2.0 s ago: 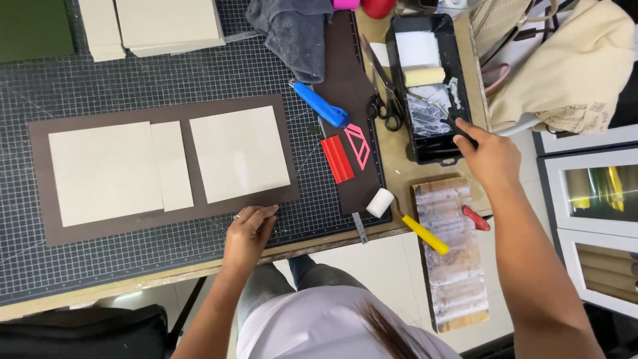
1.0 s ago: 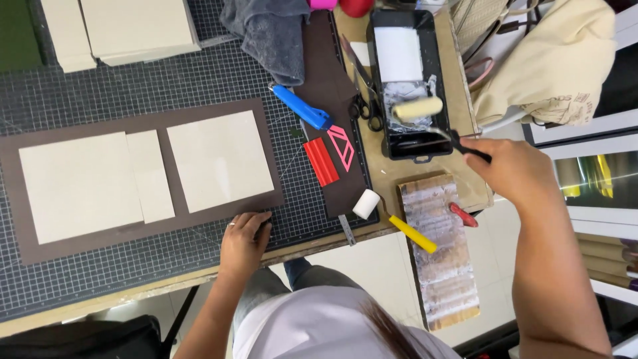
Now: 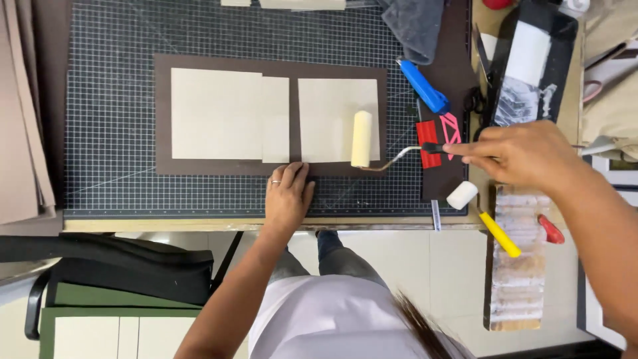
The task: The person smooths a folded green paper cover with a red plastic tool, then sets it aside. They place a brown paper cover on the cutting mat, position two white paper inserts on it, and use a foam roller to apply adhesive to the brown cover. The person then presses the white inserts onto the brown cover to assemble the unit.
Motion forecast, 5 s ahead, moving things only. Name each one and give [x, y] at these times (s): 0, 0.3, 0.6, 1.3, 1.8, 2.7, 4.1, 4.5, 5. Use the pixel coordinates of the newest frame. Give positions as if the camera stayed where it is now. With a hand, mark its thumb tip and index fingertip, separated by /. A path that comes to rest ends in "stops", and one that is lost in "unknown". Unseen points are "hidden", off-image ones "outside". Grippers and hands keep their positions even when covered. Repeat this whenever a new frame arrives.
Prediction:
foam roller with black handle: [411, 149] [375, 143] [409, 144] [357, 140] [376, 144] [456, 154] [364, 124] [341, 160] [342, 184]
square white paper insert: [338, 120] [338, 120] [338, 120] [341, 119] [353, 121] [339, 120] [339, 120] [329, 114] [329, 108]
left hand: [312, 181]/[305, 164] [310, 176]/[306, 164] [305, 175]/[306, 164] [293, 182]/[298, 170] [306, 177]/[312, 166] [302, 177]/[311, 161] [308, 182]/[311, 169] [312, 175]/[314, 159] [307, 174]/[313, 160]
right hand: [470, 158]/[446, 151] [428, 142]/[402, 140] [462, 146]/[439, 141] [403, 141]/[388, 137] [422, 148]/[405, 144] [520, 184]/[499, 164] [363, 180]/[380, 172] [347, 214]/[349, 189] [345, 235]/[349, 209]

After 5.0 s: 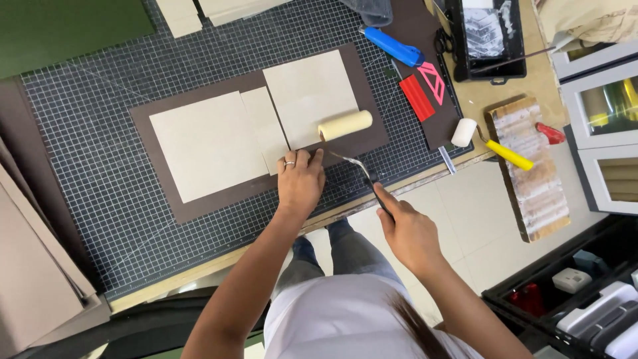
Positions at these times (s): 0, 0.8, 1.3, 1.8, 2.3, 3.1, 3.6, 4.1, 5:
foam roller with black handle: [359, 164] [359, 159] [347, 134] [348, 134] [357, 153] [360, 140] [347, 180] [338, 164] [343, 149]
square white paper insert: [312, 99] [319, 101] [319, 101] [319, 101] [326, 140] [327, 109] stops
left hand: [318, 168]/[318, 153] [284, 66]/[298, 59] [288, 66]/[295, 70] [286, 66]/[295, 70] [287, 67]/[295, 73] [261, 83]/[292, 54] [271, 85]/[296, 53] [273, 85]/[297, 47] [272, 76]/[290, 39]
right hand: [380, 209]/[374, 183] [386, 207]/[382, 178] [370, 181]/[367, 155] [372, 181]/[368, 155] [381, 200]/[377, 173] [390, 196]/[387, 169] [375, 230]/[369, 203] [367, 211]/[359, 184] [373, 194]/[365, 166]

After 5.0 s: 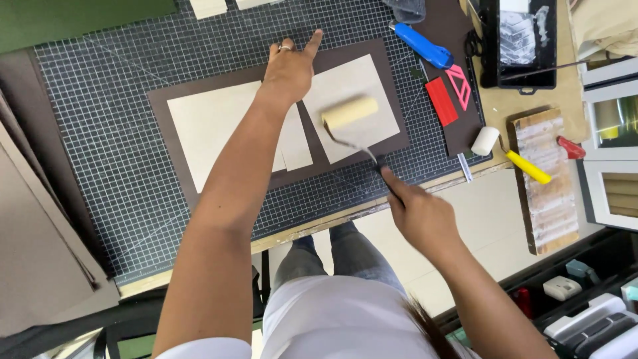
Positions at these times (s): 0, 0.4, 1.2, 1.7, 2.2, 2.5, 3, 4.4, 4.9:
foam roller with black handle: [366, 151] [378, 116] [424, 110] [436, 101] [407, 110] [397, 113] [381, 121] [429, 102] [465, 89]
left hand: [296, 68]/[318, 30] [285, 78]/[309, 29] [326, 152]/[303, 104] [329, 158]/[297, 138] [329, 159]/[290, 141] [330, 158]/[290, 144] [322, 168]/[284, 156] stops
right hand: [392, 198]/[387, 169] [401, 168]/[399, 137] [484, 142]/[467, 114] [497, 90]/[470, 87] [461, 96]/[435, 94] [447, 99]/[423, 98] [432, 106]/[407, 104] [487, 90]/[457, 86] [534, 80]/[502, 71]

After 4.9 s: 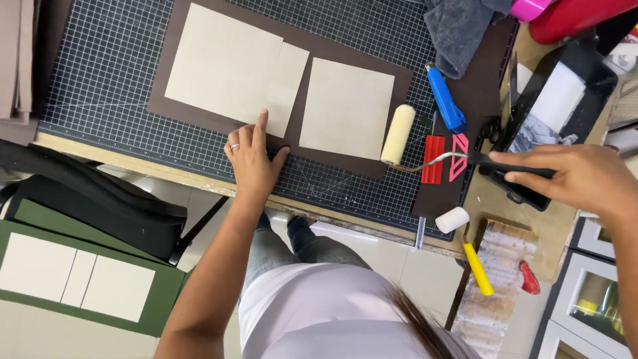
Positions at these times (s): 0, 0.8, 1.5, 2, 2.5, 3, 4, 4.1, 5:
foam roller with black handle: [453, 154] [329, 125] [314, 122] [268, 100] [281, 110] [284, 94] outside outside [260, 122]
narrow white paper spine strip: [286, 89] [286, 89] [286, 85] [271, 82] [267, 87] [261, 87] [271, 88] [275, 91] [272, 84]
left hand: [287, 149]/[263, 112] [239, 144]/[226, 125] [228, 138]/[225, 129] [216, 146]/[220, 135] [193, 142]/[205, 134] [207, 145]/[214, 131] [279, 157]/[255, 134] [285, 159]/[264, 135] [238, 163]/[247, 157]
right hand: [515, 179]/[491, 156] [380, 144]/[363, 128] [363, 142]/[345, 124] [314, 115]/[302, 102] [331, 131]/[316, 115] [330, 137]/[328, 107] [292, 58]/[304, 41] [295, 57]/[307, 41] [261, 190]/[269, 155]

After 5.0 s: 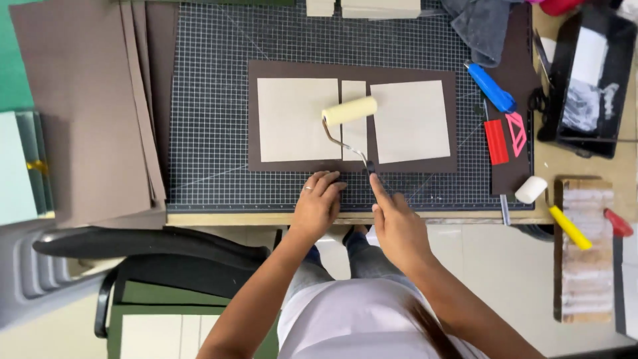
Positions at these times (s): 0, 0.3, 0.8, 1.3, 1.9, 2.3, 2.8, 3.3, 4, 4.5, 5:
foam roller with black handle: [359, 153] [346, 127] [339, 119] [338, 117] [340, 150] [349, 176] [370, 138] [302, 137] [291, 141] [320, 124] [376, 104]
square white paper insert: [299, 120] [299, 120] [299, 120] [299, 120] [299, 120] [299, 120] [299, 120] [279, 118] [283, 120] [301, 108] [301, 108]
left hand: [336, 193]/[343, 186] [333, 195]/[338, 182] [331, 195]/[337, 177] [331, 196]/[338, 178] [329, 195]/[337, 180] [249, 148]/[259, 129] [246, 174]/[246, 153] [240, 177]/[230, 146] [209, 162]/[190, 135] [226, 134]/[215, 104] [250, 118]/[241, 87]
right hand: [377, 210]/[373, 178] [356, 172]/[356, 145] [349, 166]/[352, 142] [347, 166]/[351, 141] [353, 203]/[357, 179] [379, 239]/[376, 203] [433, 147]/[405, 134] [356, 134]/[337, 128] [347, 147]/[323, 134] [377, 145]/[359, 128] [432, 116]/[410, 102]

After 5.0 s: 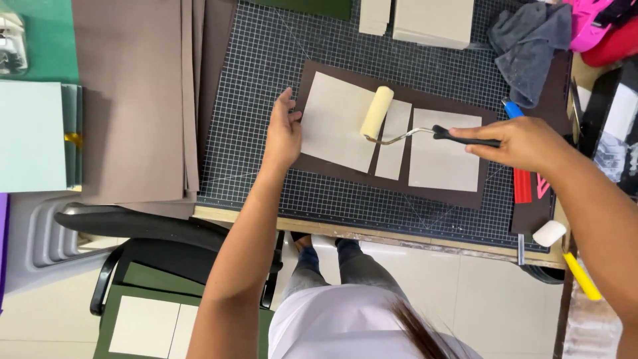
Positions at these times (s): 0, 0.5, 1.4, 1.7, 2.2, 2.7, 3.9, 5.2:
foam roller with black handle: [421, 130] [363, 101] outside [637, 183] [621, 162] stops
left hand: [292, 122]/[288, 92] [286, 123]/[274, 83] [282, 117]/[275, 100] [314, 116]/[314, 115] [295, 129]/[296, 113] [291, 136]/[293, 119] [302, 111]/[299, 86] [310, 118]/[306, 87]
right hand: [473, 150]/[453, 133] [415, 117]/[398, 105] [611, 209]/[631, 192] [616, 222]/[626, 209] [460, 170]/[455, 157] [368, 143]/[372, 135] [386, 137]/[387, 132] [386, 144]/[390, 133]

